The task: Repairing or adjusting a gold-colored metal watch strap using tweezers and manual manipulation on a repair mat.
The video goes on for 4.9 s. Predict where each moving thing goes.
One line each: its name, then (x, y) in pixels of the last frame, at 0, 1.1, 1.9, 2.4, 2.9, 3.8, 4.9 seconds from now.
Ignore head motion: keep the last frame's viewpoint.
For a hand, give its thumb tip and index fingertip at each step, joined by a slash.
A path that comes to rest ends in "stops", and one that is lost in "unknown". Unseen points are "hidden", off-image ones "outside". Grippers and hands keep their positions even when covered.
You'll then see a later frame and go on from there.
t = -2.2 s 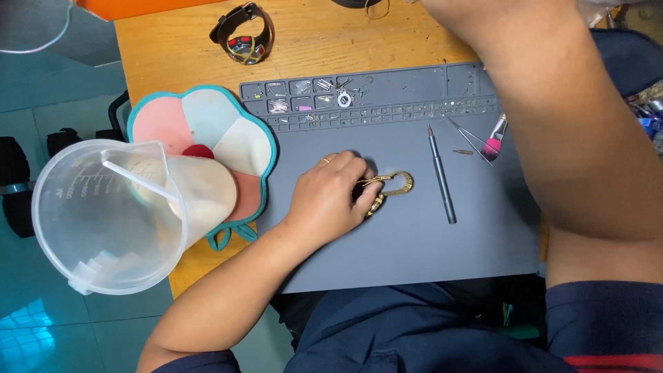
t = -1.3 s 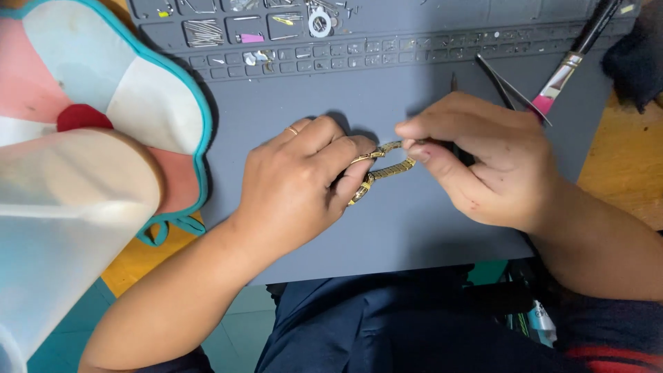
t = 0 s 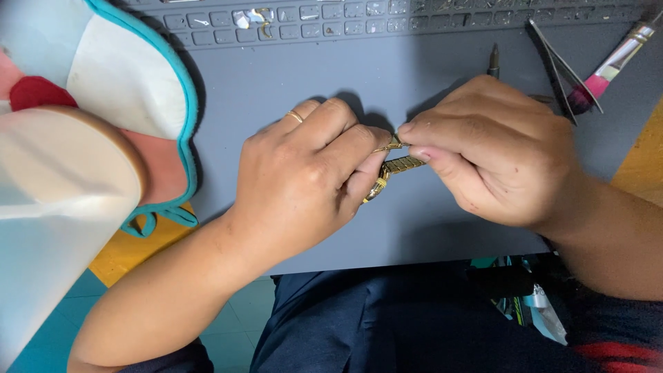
left hand: (380, 140)/(377, 143) (382, 143)/(376, 147) (381, 155)/(371, 157) (381, 154)/(367, 157) (381, 158)/(377, 152) (382, 155)/(380, 151) (382, 155)/(382, 149)
right hand: (416, 139)/(405, 133) (414, 146)/(407, 138) (412, 160)/(417, 150) (416, 151)/(420, 150) (441, 104)/(419, 118) (408, 146)/(413, 151) (407, 143)/(411, 149)

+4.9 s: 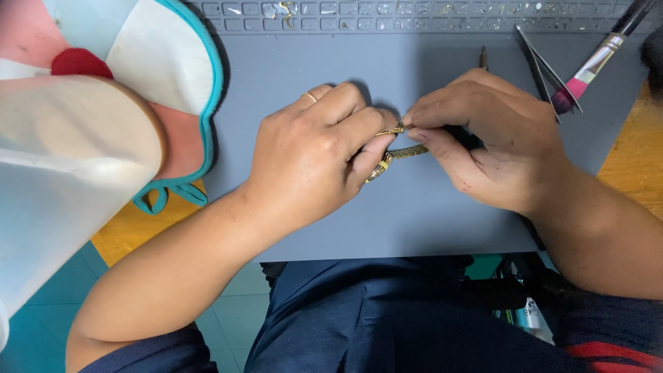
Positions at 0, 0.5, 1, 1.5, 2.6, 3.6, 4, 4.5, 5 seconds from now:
left hand: (387, 129)/(387, 126) (388, 129)/(387, 128) (388, 130)/(386, 127) (387, 127)/(386, 127) (386, 127)/(385, 127) (382, 129)/(380, 131) (383, 129)/(378, 133) (384, 134)/(380, 134) (403, 140)/(392, 133)
right hand: (410, 121)/(414, 124) (409, 121)/(414, 126) (412, 121)/(414, 126) (409, 121)/(414, 126) (409, 122)/(413, 126) (407, 126)/(405, 135) (411, 123)/(405, 135) (412, 123)/(410, 137) (422, 127)/(419, 139)

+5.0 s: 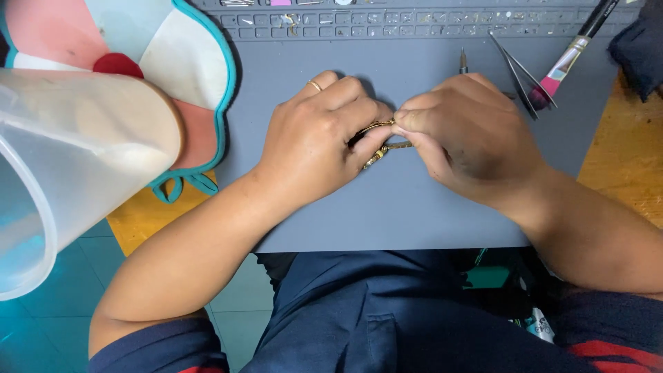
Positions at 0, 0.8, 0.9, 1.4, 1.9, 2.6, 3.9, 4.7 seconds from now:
left hand: (393, 126)/(384, 121) (394, 120)/(397, 119) (393, 119)/(395, 119) (392, 121)/(392, 115) (377, 120)/(395, 112) (383, 124)/(385, 113) (359, 111)/(381, 101) (403, 149)/(409, 91)
right hand: (410, 116)/(407, 126) (407, 124)/(401, 105) (408, 122)/(401, 110) (408, 121)/(407, 120) (416, 122)/(417, 125) (413, 121)/(416, 129) (416, 120)/(426, 131) (428, 131)/(428, 123)

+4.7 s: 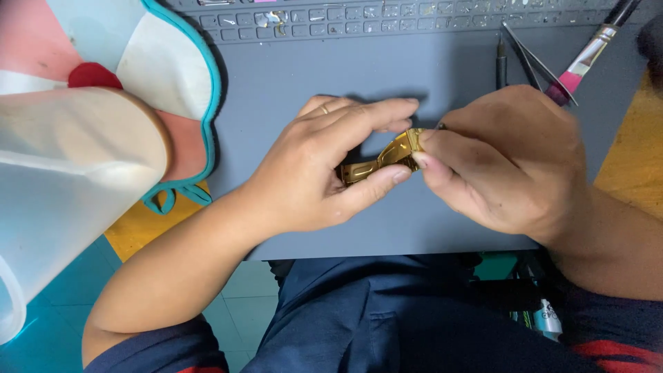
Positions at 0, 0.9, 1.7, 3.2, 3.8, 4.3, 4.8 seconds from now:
gold metal wristwatch: (385, 160) (392, 161) (384, 174) (381, 180) stops
small metal pin-pusher bit: hidden (396, 117) (418, 100) hidden hidden hidden hidden
left hand: (403, 171)/(408, 107) (389, 150)/(381, 178) (382, 129)/(396, 153) outside outside outside (309, 236)/(290, 226)
right hand: (431, 148)/(431, 139) (404, 168)/(390, 132) (419, 131)/(407, 119) (422, 112)/(417, 101) (417, 107)/(412, 95) (422, 101)/(416, 94) (468, 105)/(418, 107)

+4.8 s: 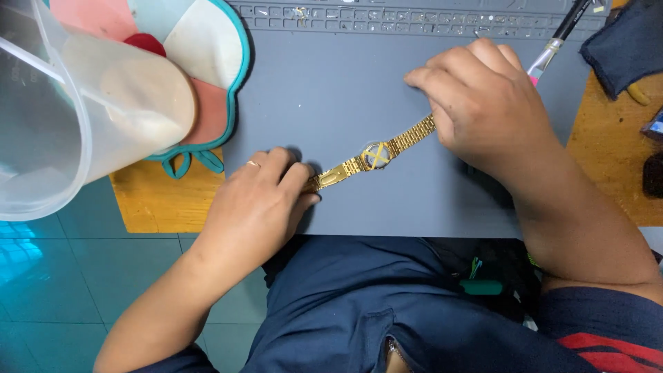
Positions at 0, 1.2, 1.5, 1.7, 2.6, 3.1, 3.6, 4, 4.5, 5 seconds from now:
gold metal wristwatch: (375, 156) (383, 151) (374, 143) (373, 145) (377, 144) (375, 144) (380, 142) (388, 138) (387, 140) (384, 144)
gray pen-shaped strap tool: (473, 164) (473, 164) (473, 164) (473, 164) (473, 164) (473, 164) (473, 164) (473, 164) (486, 71) (502, 39)
left hand: (314, 196)/(298, 184) (384, 149)/(376, 131) (387, 80)/(387, 60) (385, 85)/(386, 63) (368, 74)/(378, 42) (375, 84)/(394, 45) (389, 105)/(414, 66) (396, 103)/(422, 73) (396, 103)/(424, 82) (392, 101)/(418, 98)
right hand: (452, 84)/(413, 82) (429, 83)/(422, 73) (425, 79)/(422, 56) (434, 73)/(427, 50) (453, 64)/(452, 64) (432, 75)/(438, 81) (412, 106)/(415, 108) (488, 44)/(490, 27) (491, 70)/(489, 20) (498, 41)/outside

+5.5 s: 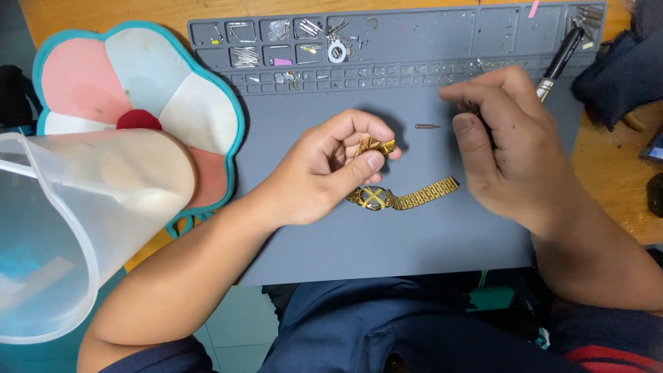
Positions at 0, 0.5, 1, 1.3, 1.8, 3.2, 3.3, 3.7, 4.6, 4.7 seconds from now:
gold metal wristwatch: (375, 192) (378, 197) (372, 206) (355, 217) (363, 204) (381, 183) (379, 183) stops
small metal pin-pusher bit: (427, 126) (427, 126) (427, 126) (427, 126) (427, 126) (390, 128) (389, 128) (385, 133) (378, 138) (377, 138)
gray pen-shaped strap tool: (475, 101) (462, 110) (448, 120) (406, 71) (462, 97) (505, 128) stops
left hand: (378, 158)/(389, 142) (385, 177)/(391, 168) (383, 193)/(390, 182) (374, 183)/(375, 171) (371, 153)/(382, 110) (376, 152)/(366, 133) (371, 151)/(365, 139) (372, 143)/(369, 134) (367, 139)/(361, 140) (367, 139)/(360, 141)
right hand: (460, 117)/(446, 89) (435, 122)/(433, 90) (399, 132)/(386, 118) (379, 84)/(391, 75) (443, 97)/(440, 67) (402, 124)/(393, 121) (401, 124)/(393, 120) (391, 130)/(390, 125) (381, 136)/(381, 134) (380, 135)/(380, 134)

